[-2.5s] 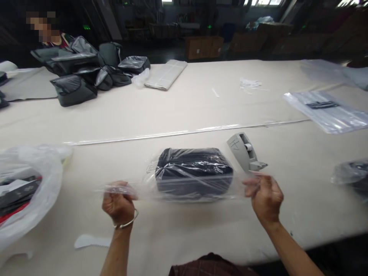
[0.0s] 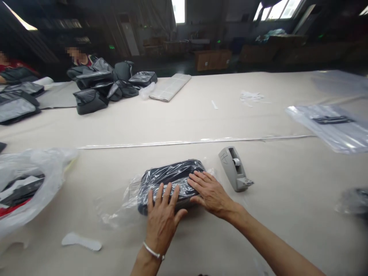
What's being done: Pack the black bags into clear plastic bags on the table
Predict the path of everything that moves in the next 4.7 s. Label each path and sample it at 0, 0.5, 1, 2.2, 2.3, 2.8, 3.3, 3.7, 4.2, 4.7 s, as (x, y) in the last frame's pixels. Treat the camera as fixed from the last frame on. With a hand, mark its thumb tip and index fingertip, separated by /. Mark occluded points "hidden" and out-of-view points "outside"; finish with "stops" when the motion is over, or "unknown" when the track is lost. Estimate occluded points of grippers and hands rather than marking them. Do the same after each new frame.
black bag in clear plastic bag: (173, 186) (174, 187) (174, 186) (170, 188) (171, 188) (172, 185) (173, 188) (169, 192) (158, 194) (157, 191)
strip of clear tape: hidden hidden hidden hidden (247, 170) (252, 179) (236, 178) (137, 194) (139, 198) (137, 198)
left hand: (180, 206)/(179, 188) (180, 203)/(178, 185) (179, 204)/(179, 186) (185, 204)/(176, 185) (183, 204)/(170, 187) (170, 202)/(167, 192) (171, 206)/(168, 195) (168, 208)/(164, 197) (144, 208)/(143, 208) (146, 206)/(140, 202)
right hand: (194, 196)/(189, 181) (246, 172)/(243, 174) (254, 190)/(258, 198) (232, 155)/(233, 155) (248, 169)/(253, 176) (253, 178)/(254, 182) (238, 180)/(239, 181) (139, 200)/(138, 193) (149, 184)/(145, 178) (146, 188)/(143, 180)

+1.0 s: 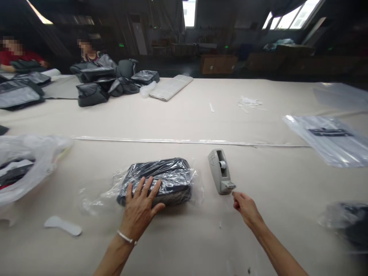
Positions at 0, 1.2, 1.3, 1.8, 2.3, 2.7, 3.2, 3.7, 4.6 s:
black bag in clear plastic bag: (155, 182) (150, 183) (150, 183) (153, 181) (153, 183) (148, 187) (136, 187) (136, 184) (139, 182)
strip of clear tape: hidden hidden (230, 173) (234, 183) (218, 180) (114, 185) (118, 190) (116, 189) (124, 183)
left hand: (158, 200)/(160, 182) (163, 201)/(157, 181) (160, 200)/(150, 182) (148, 196)/(147, 186) (148, 200)/(147, 189) (145, 202)/(142, 191) (122, 200)/(121, 199) (125, 198)/(119, 194) (125, 199)/(126, 188)
right hand: (234, 194)/(238, 202) (216, 157)/(218, 158) (231, 173)/(236, 180) (234, 181)/(235, 186) (218, 182)/(221, 184) (114, 190)/(116, 184) (126, 176)/(127, 171) (123, 179)/(124, 172) (128, 181)/(136, 171)

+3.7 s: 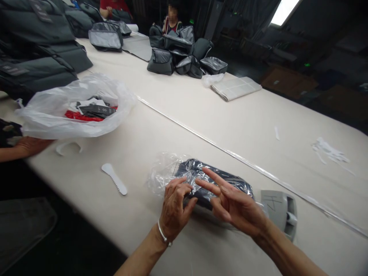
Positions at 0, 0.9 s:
left hand: (192, 196)/(192, 190) (193, 197)/(200, 189)
right hand: (221, 188)/(206, 171) (209, 185)/(205, 171)

